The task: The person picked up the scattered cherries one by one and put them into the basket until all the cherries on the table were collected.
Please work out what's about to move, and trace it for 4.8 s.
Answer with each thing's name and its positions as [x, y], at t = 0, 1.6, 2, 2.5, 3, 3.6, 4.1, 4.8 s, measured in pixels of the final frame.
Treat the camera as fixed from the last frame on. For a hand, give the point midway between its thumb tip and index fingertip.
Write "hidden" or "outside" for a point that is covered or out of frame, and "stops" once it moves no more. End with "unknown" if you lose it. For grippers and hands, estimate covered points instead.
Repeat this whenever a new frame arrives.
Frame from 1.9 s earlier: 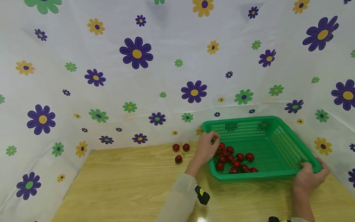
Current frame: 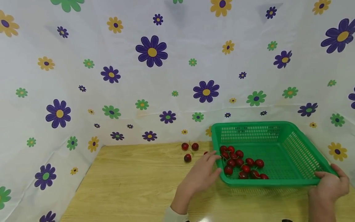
left hand: [212, 159] [204, 149] [203, 150] [203, 154] [202, 155] [201, 156] [198, 149] [186, 149]
right hand: [307, 165] [314, 167] [310, 168] [313, 167] stops

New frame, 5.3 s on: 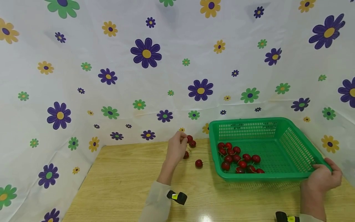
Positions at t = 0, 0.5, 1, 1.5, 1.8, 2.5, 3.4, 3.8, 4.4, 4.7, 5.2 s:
red cherry: [189, 139] [211, 128] [245, 139] [248, 148] [250, 152] [253, 163] stops
left hand: [181, 136] [200, 132] [231, 143] [233, 156] [231, 161] [238, 161] [236, 150] [220, 156] [190, 147] [184, 146] [184, 148]

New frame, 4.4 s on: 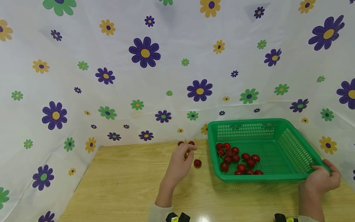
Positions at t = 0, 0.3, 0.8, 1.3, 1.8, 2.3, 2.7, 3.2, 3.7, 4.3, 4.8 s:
red cherry: [197, 163] [197, 163] [197, 163] [197, 163] [197, 163] hidden hidden hidden [196, 156] [192, 154] [198, 150]
left hand: [189, 148] [183, 147] [182, 149] [182, 149] [184, 150] [198, 156] [200, 159] [197, 155] [190, 146] [186, 143] [192, 139]

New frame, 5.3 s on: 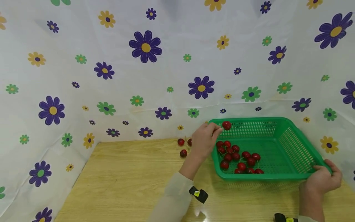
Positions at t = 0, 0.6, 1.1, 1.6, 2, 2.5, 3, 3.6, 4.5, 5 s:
red cherry: [226, 125] [233, 136] [238, 143] [241, 145] stops
left hand: [213, 129] [230, 137] [225, 142] [223, 144] [224, 144] [228, 143] [231, 147] [208, 149] [176, 142] [173, 143]

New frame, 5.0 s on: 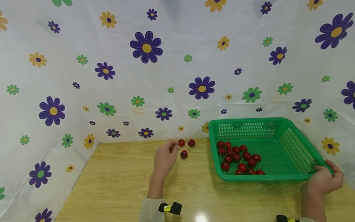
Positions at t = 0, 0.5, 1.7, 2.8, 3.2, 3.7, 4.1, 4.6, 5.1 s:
red cherry: [181, 142] [181, 142] [186, 147] [187, 154] [187, 156] [190, 151] [201, 152] hidden hidden
dark red cherry: [184, 154] [184, 154] hidden [200, 145] [196, 136] [192, 129] [205, 130] [230, 125] [250, 152]
left hand: [173, 143] [175, 146] [186, 156] [186, 148] [185, 144] [185, 142] [196, 143] [215, 139] [228, 153]

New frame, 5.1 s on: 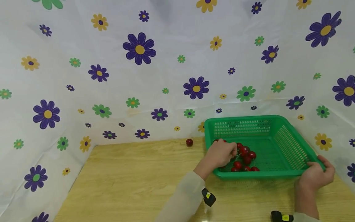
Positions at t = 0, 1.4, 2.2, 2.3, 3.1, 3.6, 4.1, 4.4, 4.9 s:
dark red cherry: [245, 150] [239, 147] stops
left hand: [223, 151] [226, 154] [223, 151] [221, 152] [218, 160] [215, 158] [190, 146] [178, 141] [168, 141]

